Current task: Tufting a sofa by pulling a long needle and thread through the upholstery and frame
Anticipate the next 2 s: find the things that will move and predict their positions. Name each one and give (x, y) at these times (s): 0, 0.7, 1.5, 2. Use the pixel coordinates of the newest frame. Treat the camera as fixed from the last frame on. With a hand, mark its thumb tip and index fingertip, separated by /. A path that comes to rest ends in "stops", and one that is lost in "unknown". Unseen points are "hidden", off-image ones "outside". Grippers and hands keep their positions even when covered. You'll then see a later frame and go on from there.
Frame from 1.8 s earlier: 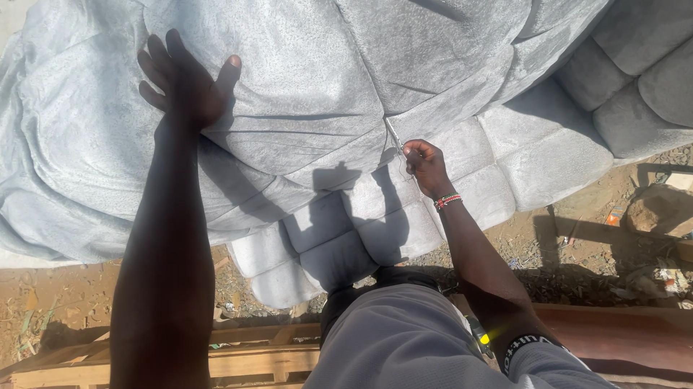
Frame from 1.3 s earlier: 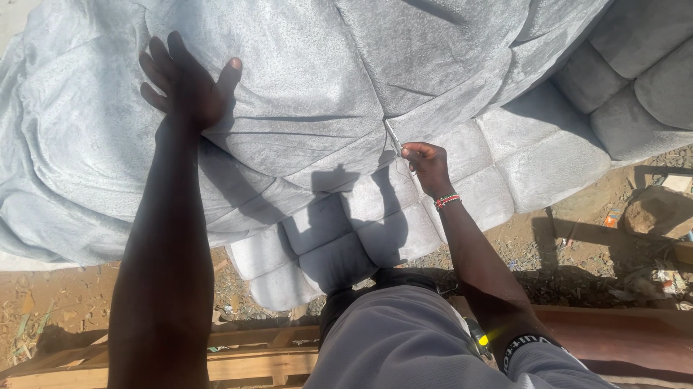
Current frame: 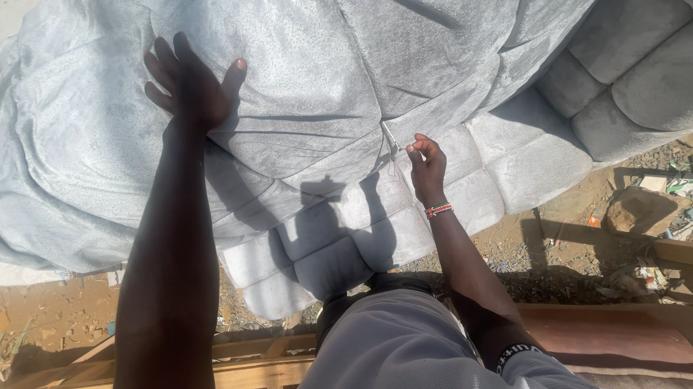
right hand: (409, 147)/(410, 147) (399, 238)/(399, 227) (390, 154)/(393, 155) (398, 184)/(398, 181)

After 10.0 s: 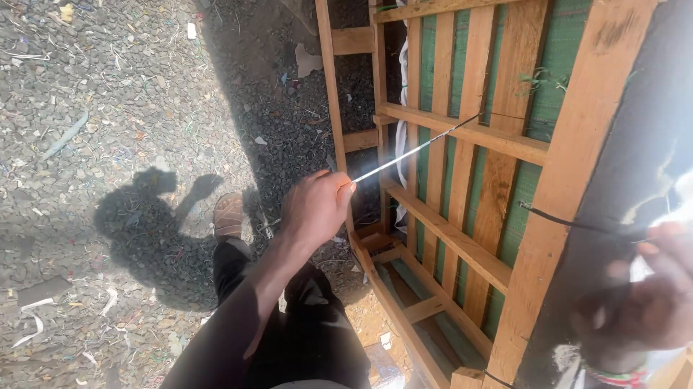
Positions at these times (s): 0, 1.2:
long metal upholstery needle: (392, 163) (386, 183)
thin tufting thread: (468, 121) (496, 129)
left hand: (350, 185)/(337, 201) (351, 200)/(342, 210)
right hand: (579, 306)/(652, 251) (463, 118)/(466, 106)

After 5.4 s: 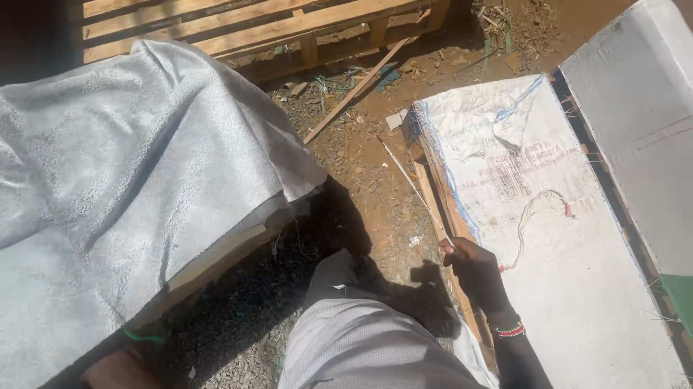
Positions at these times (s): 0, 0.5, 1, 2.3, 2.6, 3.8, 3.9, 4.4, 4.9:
long metal upholstery needle: (416, 192) (344, 59) (244, 11) outside outside outside (5, 158) (10, 174) (43, 169)
thin tufting thread: hidden hidden hidden (59, 219) outside outside outside outside outside
right hand: (449, 247)/(441, 244) (386, 83)/(384, 93) outside/(289, 8) outside/(10, 10) outside outside outside outside (38, 156)/(48, 158)

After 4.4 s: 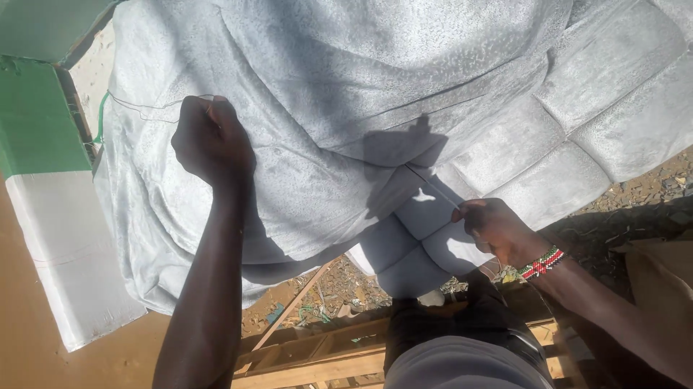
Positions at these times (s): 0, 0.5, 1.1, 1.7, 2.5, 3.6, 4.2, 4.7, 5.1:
long metal upholstery needle: (434, 188) (424, 198) (420, 183) (429, 218) stops
thin tufting thread: (146, 109) (140, 124) (127, 137) (278, 243) (401, 358) (412, 384) (401, 344) (445, 262) (458, 240)
left hand: (211, 100)/(220, 122) (213, 110)/(213, 129) (201, 104)/(212, 127) (347, 321)/(346, 322) (362, 307)/(356, 312) outside (400, 335)/(395, 328) (208, 93)/(200, 97) (206, 93)/(199, 99)
right hand: (465, 211)/(455, 217) (429, 213)/(418, 211) (433, 192)/(437, 181) (361, 365)/(362, 366) outside (421, 386)/(423, 369) (412, 352)/(407, 348) (466, 242)/(465, 246) (463, 242)/(467, 239)

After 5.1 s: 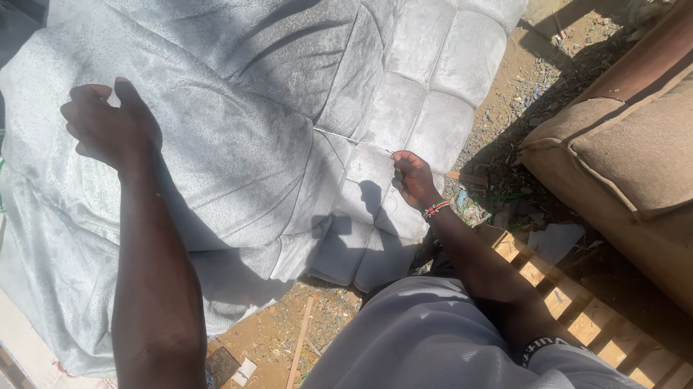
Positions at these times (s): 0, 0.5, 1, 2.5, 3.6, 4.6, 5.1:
thin tufting thread: (388, 162) (386, 158) (386, 155) (503, 178) (241, 170) (267, 222) (354, 248)
left hand: (115, 85)/(109, 94) (113, 85)/(108, 94) (115, 86)/(110, 94) (391, 173)/(397, 183) (125, 166)/(136, 180) (248, 208)/(261, 211) (269, 238)/(282, 243)
right hand: (392, 161)/(393, 157) (390, 156)/(393, 156) (390, 155)/(389, 152) outside (374, 143)/(376, 154) (287, 246)/(278, 239) (454, 244)/(447, 250)

